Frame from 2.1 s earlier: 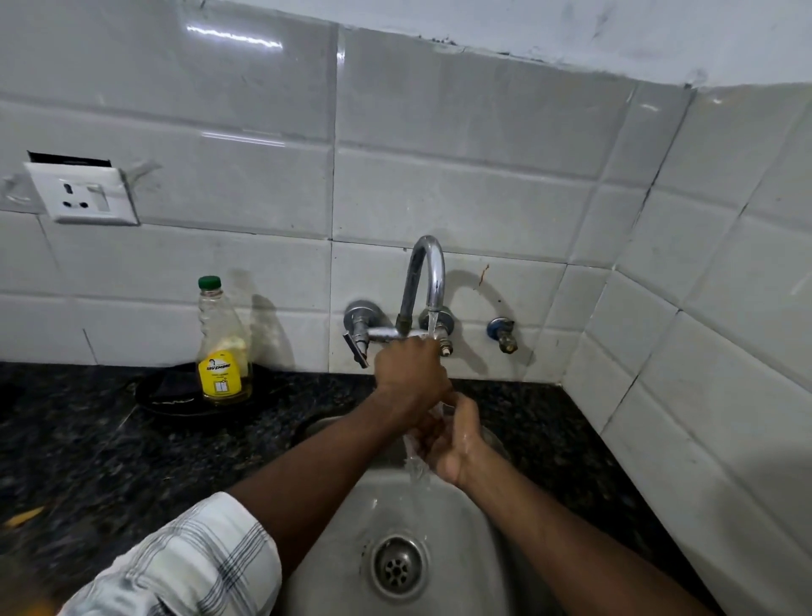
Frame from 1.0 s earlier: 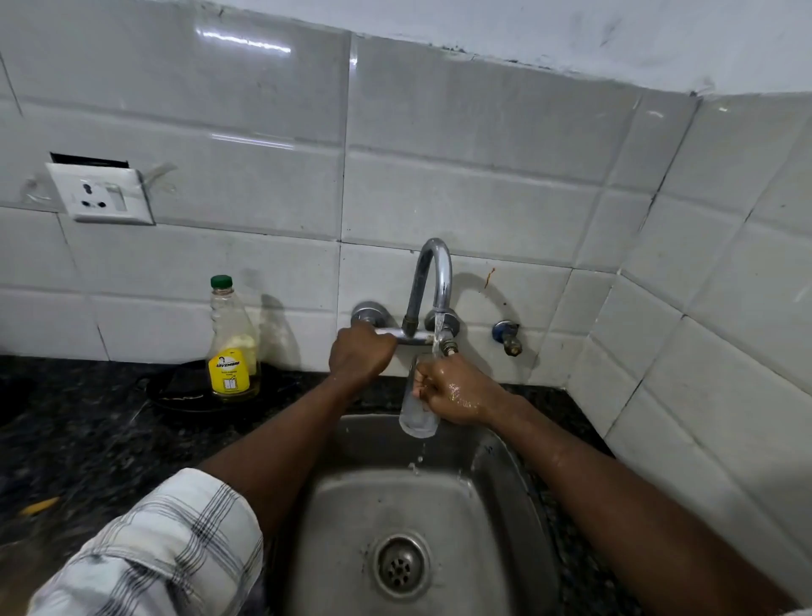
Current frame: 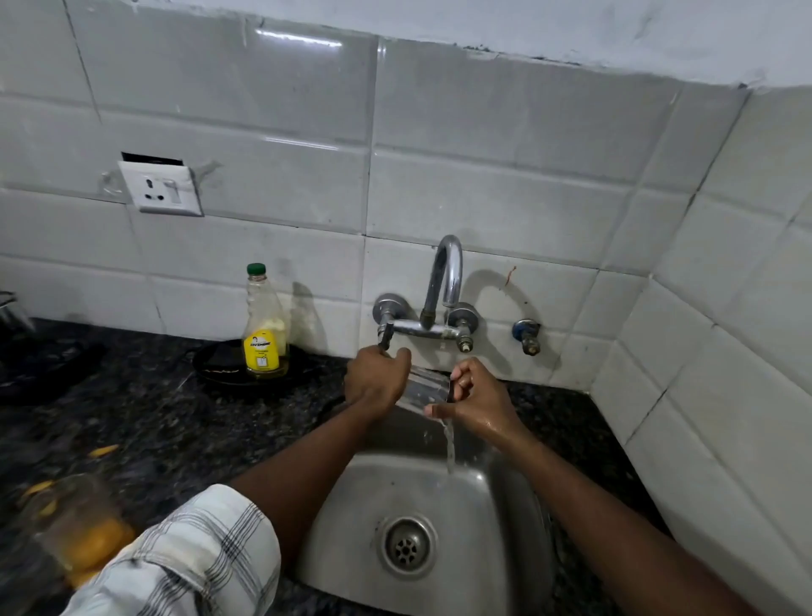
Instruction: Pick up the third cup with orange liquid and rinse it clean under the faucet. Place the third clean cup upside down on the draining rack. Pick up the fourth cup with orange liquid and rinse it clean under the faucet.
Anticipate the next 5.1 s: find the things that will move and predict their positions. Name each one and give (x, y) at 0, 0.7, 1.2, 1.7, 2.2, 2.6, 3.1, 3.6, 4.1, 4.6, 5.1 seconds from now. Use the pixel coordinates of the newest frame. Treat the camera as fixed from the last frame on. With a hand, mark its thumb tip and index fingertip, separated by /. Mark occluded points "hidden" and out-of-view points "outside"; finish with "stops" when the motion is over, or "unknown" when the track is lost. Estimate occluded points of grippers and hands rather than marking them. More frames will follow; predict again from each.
clear drinking glass: (425, 391) (353, 407) (188, 358) (11, 339) outside outside outside outside outside outside hidden
clear drinking glass with orange residue: (81, 530) (81, 530) (81, 530) (81, 530) (81, 530) (81, 530) (81, 530) (81, 530) (120, 499) (381, 397) (419, 372)
metal faucet lever handle: (386, 335) (386, 335) (386, 335) (386, 335) (386, 335) (386, 335) (386, 335) (386, 335) (386, 335) (386, 335) (379, 319)
left hand: (402, 348)/(397, 368) (312, 404)/(312, 411) (104, 380)/(96, 387) outside outside outside outside (49, 475)/(0, 537) (85, 472)/(63, 521) (358, 340)/(337, 374) (392, 323)/(385, 322)
right hand: (424, 413)/(449, 382) (330, 416)/(342, 399) (150, 362)/(190, 338) outside/(17, 315) outside outside outside/(25, 327) (56, 449)/(56, 470) (102, 533)/(88, 464) (359, 390)/(380, 365) (399, 358)/(426, 334)

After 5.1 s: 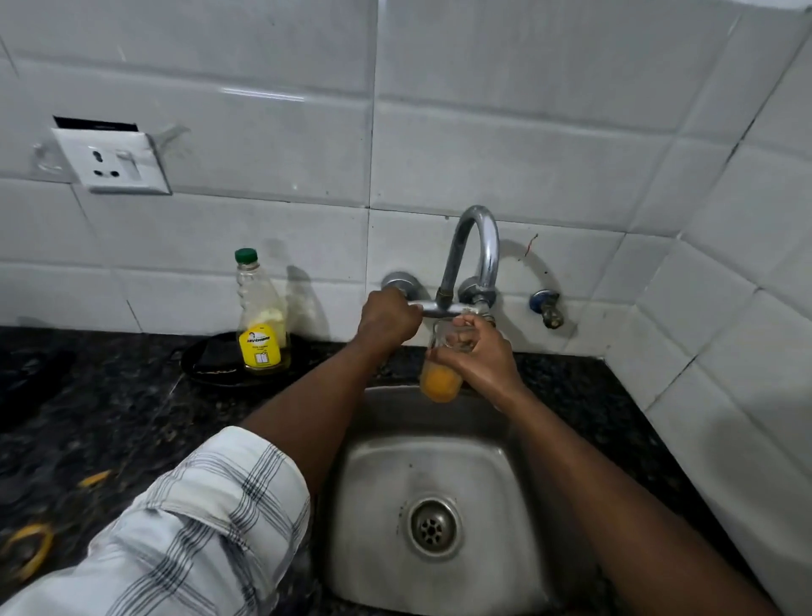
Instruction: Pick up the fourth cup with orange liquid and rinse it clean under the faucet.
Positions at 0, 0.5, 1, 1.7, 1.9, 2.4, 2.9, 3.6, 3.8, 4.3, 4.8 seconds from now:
clear drinking glass with orange residue: (447, 362) (452, 366) (464, 378) (451, 375) (440, 377) (439, 368) (439, 360) (436, 368) (441, 357) stops
metal faucet lever handle: (396, 305) (395, 313) (401, 321) (408, 321) stops
left hand: (411, 308)/(401, 306) (403, 304)/(396, 323) (403, 303)/(403, 344) (430, 348)/(439, 361) (423, 359)/(437, 378) (419, 328)/(418, 343) (420, 330)/(426, 347) (422, 339)/(429, 361) (425, 316)/(423, 333) (414, 332)/(418, 353) (417, 319)/(417, 337)
right hand: (428, 350)/(452, 320) (431, 354)/(457, 324) (446, 369)/(466, 339) (460, 382)/(441, 371) (468, 402)/(419, 376) (452, 392)/(416, 380) (462, 384)/(422, 370) (465, 385)/(434, 375) (457, 387)/(431, 369) (456, 384)/(412, 370) (456, 389)/(421, 361)

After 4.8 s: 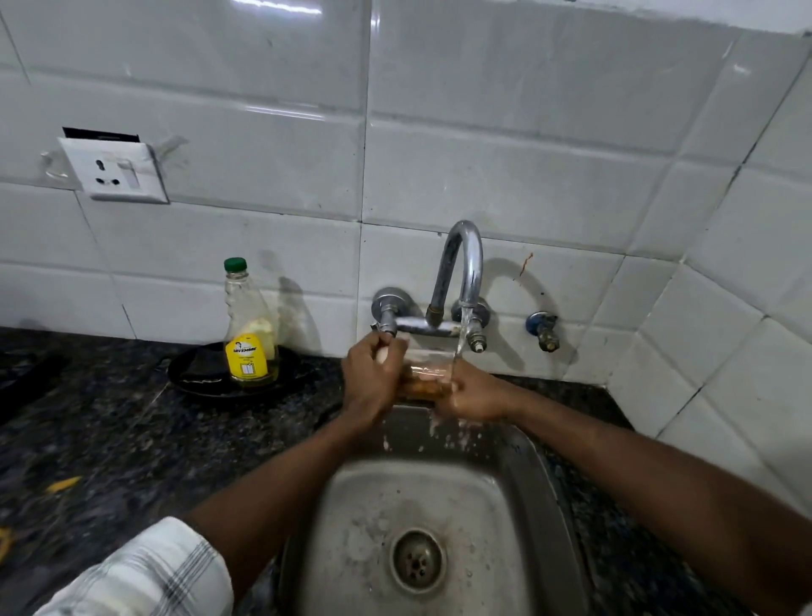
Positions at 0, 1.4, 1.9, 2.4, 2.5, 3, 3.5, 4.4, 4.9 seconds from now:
left hand: (399, 334)/(399, 353) (402, 329)/(403, 349) (395, 327)/(404, 354) (403, 330)/(409, 351) (399, 324)/(403, 338) (406, 350)/(411, 375) (400, 344)/(423, 363) (405, 327)/(425, 357) (405, 327)/(416, 348)
right hand: (438, 409)/(403, 379) (447, 406)/(406, 382) (444, 403)/(403, 395) (441, 400)/(401, 387) (445, 400)/(397, 379) (437, 410)/(405, 397) (413, 372)/(413, 362) (412, 342)/(419, 364) (423, 326)/(426, 357)

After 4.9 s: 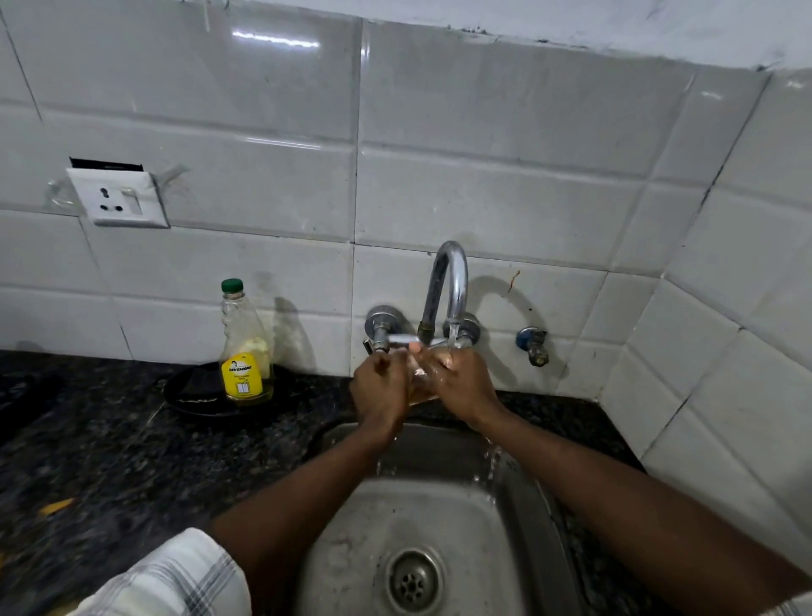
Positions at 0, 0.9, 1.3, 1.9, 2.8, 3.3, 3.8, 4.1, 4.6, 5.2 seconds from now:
clear drinking glass with orange residue: (421, 377) (427, 376) (427, 377) (419, 378) (424, 372) (419, 389) (427, 374) (422, 382) (428, 389) (433, 391)
left hand: (396, 344)/(407, 364) (406, 354)/(408, 362) (408, 349)/(413, 358) (396, 340)/(410, 367) (402, 341)/(408, 352) (407, 358)/(422, 386) (398, 342)/(404, 354) (395, 341)/(394, 368) (438, 365)/(430, 360) (424, 340)/(423, 364)
right hand: (413, 342)/(417, 373) (447, 334)/(433, 364) (443, 332)/(431, 365) (441, 334)/(433, 365) (437, 327)/(427, 354) (433, 344)/(430, 371) (441, 334)/(431, 355) (421, 393)/(437, 385) (431, 430)/(422, 383) (419, 412)/(422, 356)

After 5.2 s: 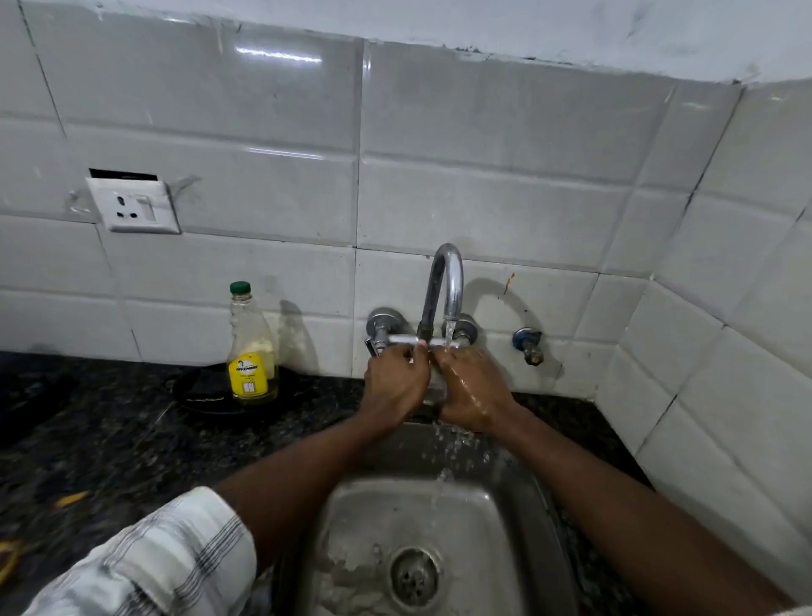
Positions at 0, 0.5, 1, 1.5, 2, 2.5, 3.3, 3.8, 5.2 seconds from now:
clear drinking glass with orange residue: (431, 386) (432, 386) (428, 393) (438, 377) (443, 369) (430, 363) (433, 389) (436, 380) (445, 410)
left hand: (422, 337)/(422, 361) (438, 365)/(431, 359) (422, 343)/(423, 365) (433, 319)/(431, 361) (423, 365)/(450, 376) (403, 332)/(400, 340) (426, 342)/(427, 372) (443, 352)/(438, 355) (453, 350)/(433, 345)
right hand: (418, 406)/(422, 354) (430, 425)/(422, 386) (416, 408)/(422, 359) (414, 393)/(433, 344) (415, 372)/(445, 336) (428, 342)/(441, 342) (427, 414)/(434, 378) (428, 426)/(427, 380) (448, 383)/(435, 404)

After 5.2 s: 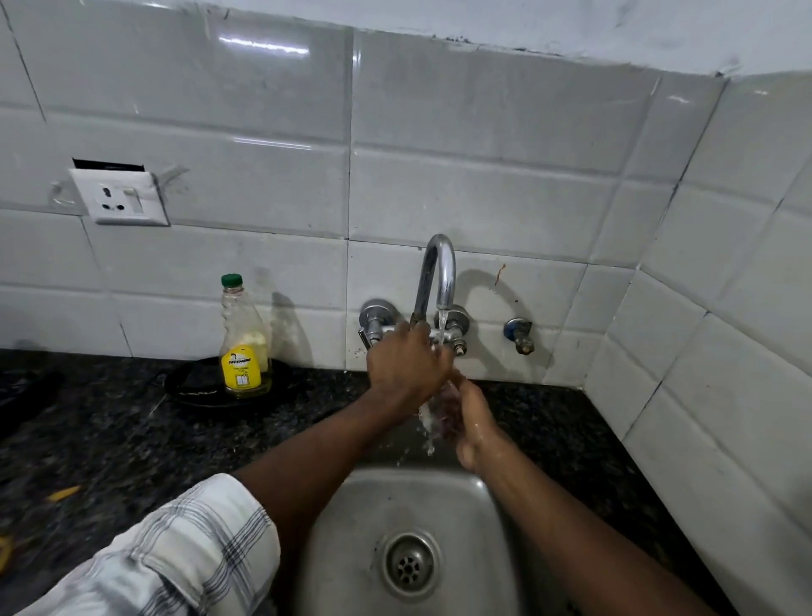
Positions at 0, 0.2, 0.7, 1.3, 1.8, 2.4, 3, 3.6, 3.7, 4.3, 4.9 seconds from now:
clear drinking glass with orange residue: (439, 398) (439, 389) (407, 377) (406, 384) (415, 385) (411, 396) (426, 384) (438, 413) (434, 394) (415, 373) (422, 387)
left hand: (446, 338)/(426, 335) (440, 338)/(420, 334) (387, 342)/(391, 359) (396, 362)/(400, 381) (397, 350)/(393, 370) (390, 375)/(399, 389) (394, 403)/(416, 432) (432, 360)/(422, 377) (409, 353)/(409, 380) (392, 349)/(396, 362) (419, 362)/(434, 376)
right hand: (441, 371)/(429, 392) (443, 371)/(427, 376) (411, 406)/(379, 375) (420, 404)/(388, 390) (418, 417)/(382, 388) (416, 411)/(387, 405) (431, 382)/(433, 385) (455, 393)/(434, 400) (447, 367)/(427, 383) (430, 330)/(426, 354) (420, 348)/(428, 369)

